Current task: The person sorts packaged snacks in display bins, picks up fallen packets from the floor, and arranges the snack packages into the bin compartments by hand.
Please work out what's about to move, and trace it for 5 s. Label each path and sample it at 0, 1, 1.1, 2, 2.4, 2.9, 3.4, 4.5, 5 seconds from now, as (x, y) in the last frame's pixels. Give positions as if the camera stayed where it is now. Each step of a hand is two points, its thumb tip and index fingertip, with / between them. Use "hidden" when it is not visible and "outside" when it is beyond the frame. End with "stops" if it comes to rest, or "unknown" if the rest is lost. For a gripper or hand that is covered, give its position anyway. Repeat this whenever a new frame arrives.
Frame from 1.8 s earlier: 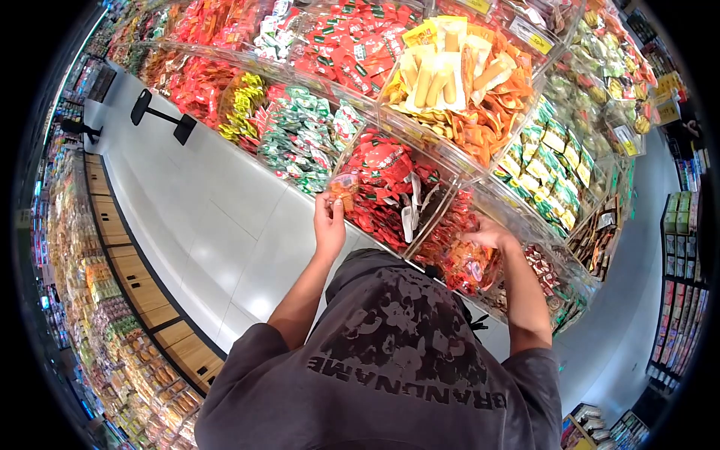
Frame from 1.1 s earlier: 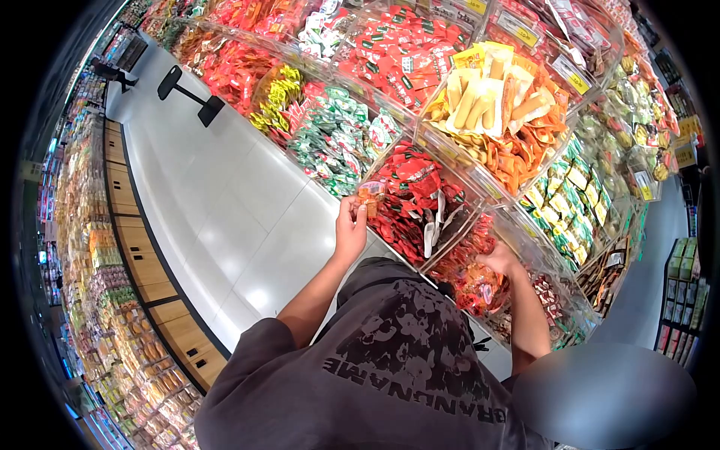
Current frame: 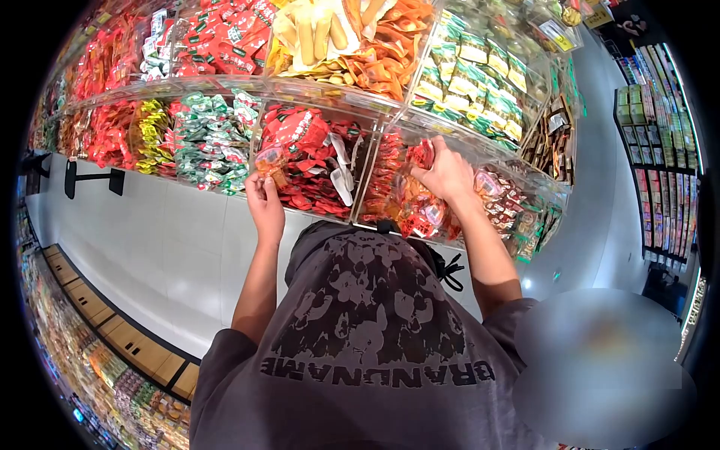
bunch of red and orange snack packets: (433, 180) (447, 147) (453, 145) (312, 143) (317, 152) stops
large bunch of red and orange snack packets: hidden hidden hidden hidden (402, 190) (410, 193) (415, 203) (413, 194) (412, 192)
left hand: (268, 178)/(265, 173) (269, 173)/(267, 168) (268, 174)/(266, 169) (284, 169)/(272, 165) (286, 170)/(256, 166) (280, 183)/(253, 174) (396, 229)/(404, 212) (418, 231)/(398, 186) (422, 231)/(403, 187)
right hand: (414, 172)/(435, 149) (436, 144)/(465, 129) (441, 142)/(473, 128) (323, 150)/(342, 105) (396, 154)/(413, 131) (398, 199)/(426, 151) (403, 220)/(420, 159) stops

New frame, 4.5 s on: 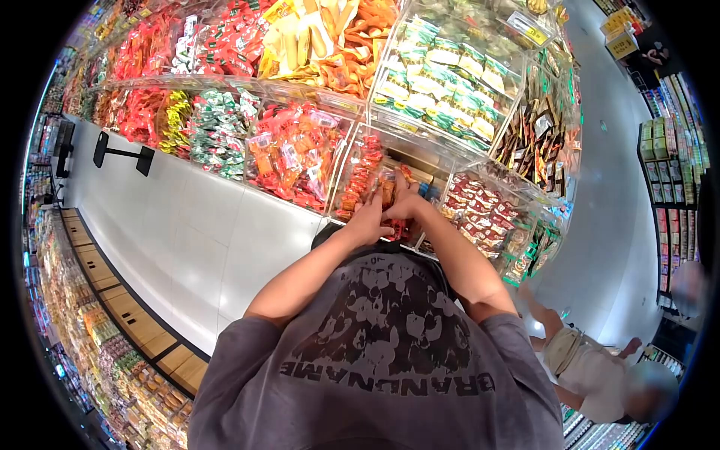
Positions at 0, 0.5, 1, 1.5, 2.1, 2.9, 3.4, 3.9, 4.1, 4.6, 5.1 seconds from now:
large bunch of red and orange snack packets: (391, 197) (391, 196) (403, 202) (410, 200) (450, 205) (451, 213) (454, 215) (452, 216) (452, 217) (446, 218) (440, 218)
left hand: (391, 234)/(377, 188) (395, 234)/(381, 190) (401, 219)/(389, 184) (395, 216)/(382, 179) (403, 215)/(391, 178) (408, 199)/(414, 192) (388, 235)/(396, 233) (401, 246)/(397, 235) (403, 244)/(400, 236) (399, 227)/(399, 221) (399, 223)/(399, 221)
right hand: (379, 219)/(400, 168) (382, 222)/(399, 167) (392, 216)/(405, 173) (401, 209)/(411, 169) (443, 224)/(459, 180) (447, 232)/(467, 190) (450, 232)/(471, 192) (447, 235)/(469, 191) (446, 234)/(467, 193) (443, 237)/(463, 195) (438, 237)/(457, 194)

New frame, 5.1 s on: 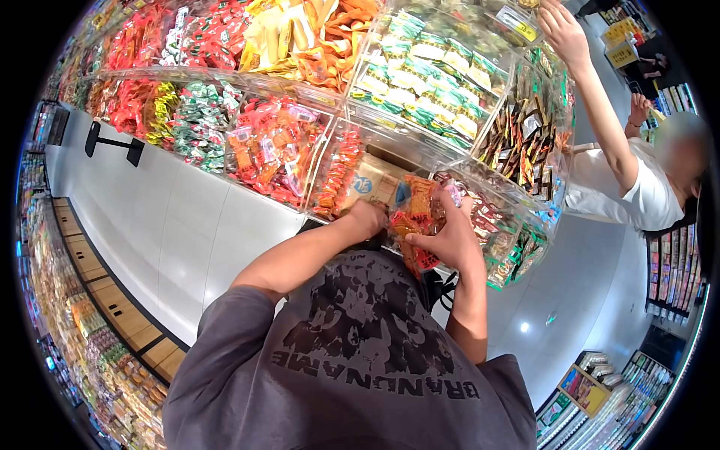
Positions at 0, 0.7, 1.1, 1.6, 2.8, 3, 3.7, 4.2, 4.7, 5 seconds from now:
large bunch of red and orange snack packets: (417, 218) (441, 215) (440, 204) (281, 127) (279, 140) stops
orange snack packet with red end: hidden (383, 211) (306, 206) (220, 149) (241, 141) (241, 140) (235, 140) (228, 146) (211, 152) (230, 146)
orange snack packet with red end: hidden hidden hidden hidden (311, 147) (302, 153) (408, 194) (396, 158) (387, 155) (381, 153)
left hand: (378, 221)/(379, 220) (367, 221)/(372, 216) (303, 215)/(304, 200) (230, 146)/(230, 137) (242, 151)/(230, 147) (235, 149)/(228, 146) (227, 150)/(223, 147) (220, 154)/(221, 150) (204, 163)/(202, 159) (219, 159)/(217, 154)
right hand: (413, 238)/(435, 194) (433, 234)/(459, 188) (433, 228)/(462, 172) (267, 151)/(287, 103) (302, 155)/(309, 148) (308, 155)/(315, 156) (393, 208)/(424, 181) (394, 162)/(404, 158) (388, 161)/(398, 153) (385, 160)/(393, 153)

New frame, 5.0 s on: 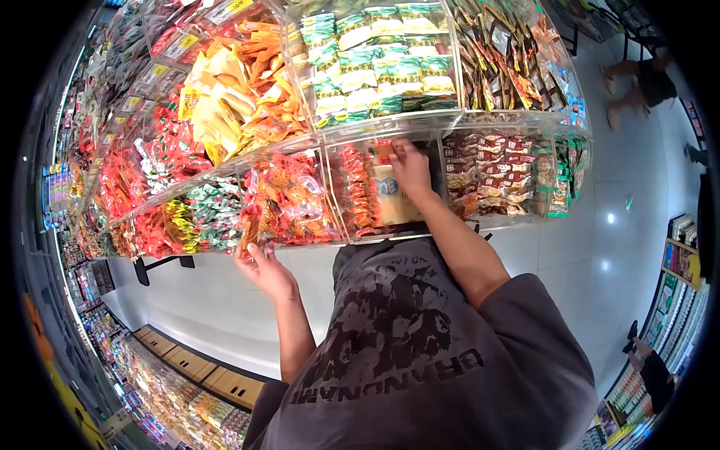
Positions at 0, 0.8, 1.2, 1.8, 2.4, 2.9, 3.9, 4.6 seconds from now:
orange snack packet with red end: (250, 231) (364, 201) (371, 205) (380, 206) (380, 188) (394, 152) (388, 155) (384, 156)
orange snack packet with red end: (384, 151) (384, 157) (387, 158) (396, 168) (384, 183) (397, 156) (392, 157) (388, 156)
left hand: (248, 247)/(244, 243) (354, 218)/(353, 210) (360, 221)/(359, 214) (365, 204)/(361, 194) (380, 191)/(369, 178) (343, 158)/(343, 143) (376, 187)/(386, 174) (393, 197)/(384, 169)
right hand: (392, 155)/(394, 143) (393, 158)/(399, 147) (394, 165)/(400, 155) (402, 174)/(408, 165) (389, 201)/(382, 183) (393, 166)/(396, 145) (387, 165)/(400, 144) (382, 168)/(393, 150)

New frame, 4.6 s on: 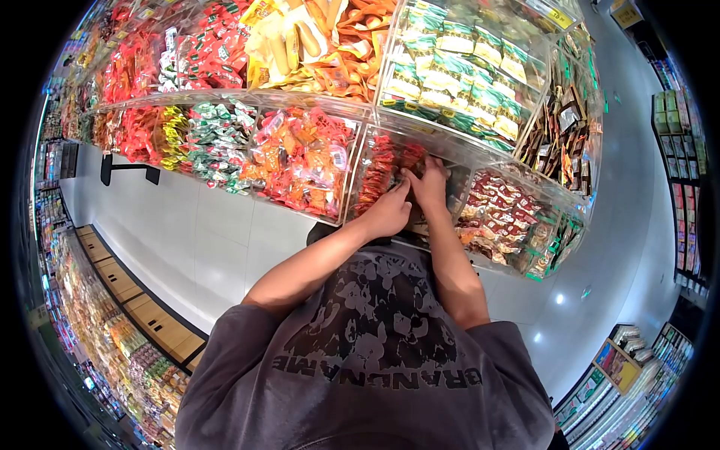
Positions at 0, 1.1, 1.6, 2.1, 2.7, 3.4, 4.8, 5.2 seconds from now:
right hand: (404, 169)/(421, 157) (412, 172)/(426, 158) (409, 166)/(424, 151) (408, 174)/(427, 159) (417, 187)/(436, 167) (419, 175)/(430, 158) (498, 212)/(494, 201) (476, 231)/(477, 225)

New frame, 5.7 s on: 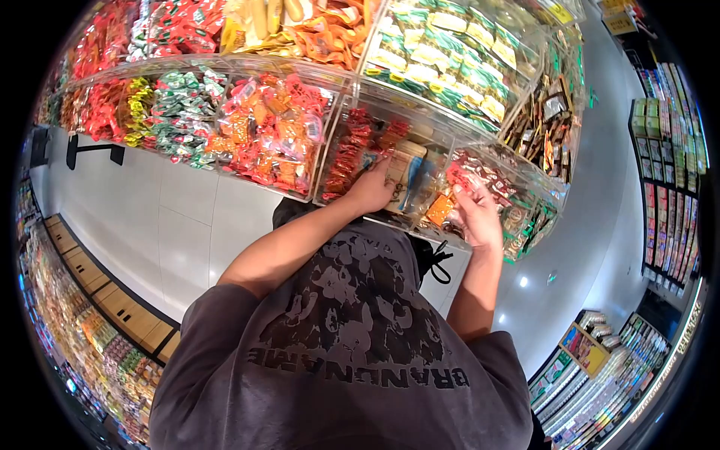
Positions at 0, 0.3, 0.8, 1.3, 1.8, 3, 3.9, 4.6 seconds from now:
orange snack packet with red end: (389, 138) (390, 136) (382, 151) (386, 155) (384, 149) hidden hidden hidden
orange snack packet with red end: (394, 134) (394, 131) (384, 145) (387, 149) (385, 144) hidden hidden hidden
orange snack packet with red end: (447, 197) (398, 194) (399, 144) (392, 143) (394, 138) (392, 137) (394, 136) (364, 142)
left hand: (392, 183)/(387, 155) (394, 190)/(398, 163) (390, 185)/(387, 171) (392, 188)/(391, 174) (394, 182)/(381, 168) (387, 183)/(374, 155) (389, 186)/(379, 160) (408, 199)/(414, 180)
right hand: (456, 185)/(455, 173) (413, 197)/(401, 174) (409, 160)/(409, 135) (396, 143)/(397, 130) (392, 141)/(397, 137) (381, 149)/(398, 134) (385, 152)/(401, 136) (293, 151)/(286, 138)

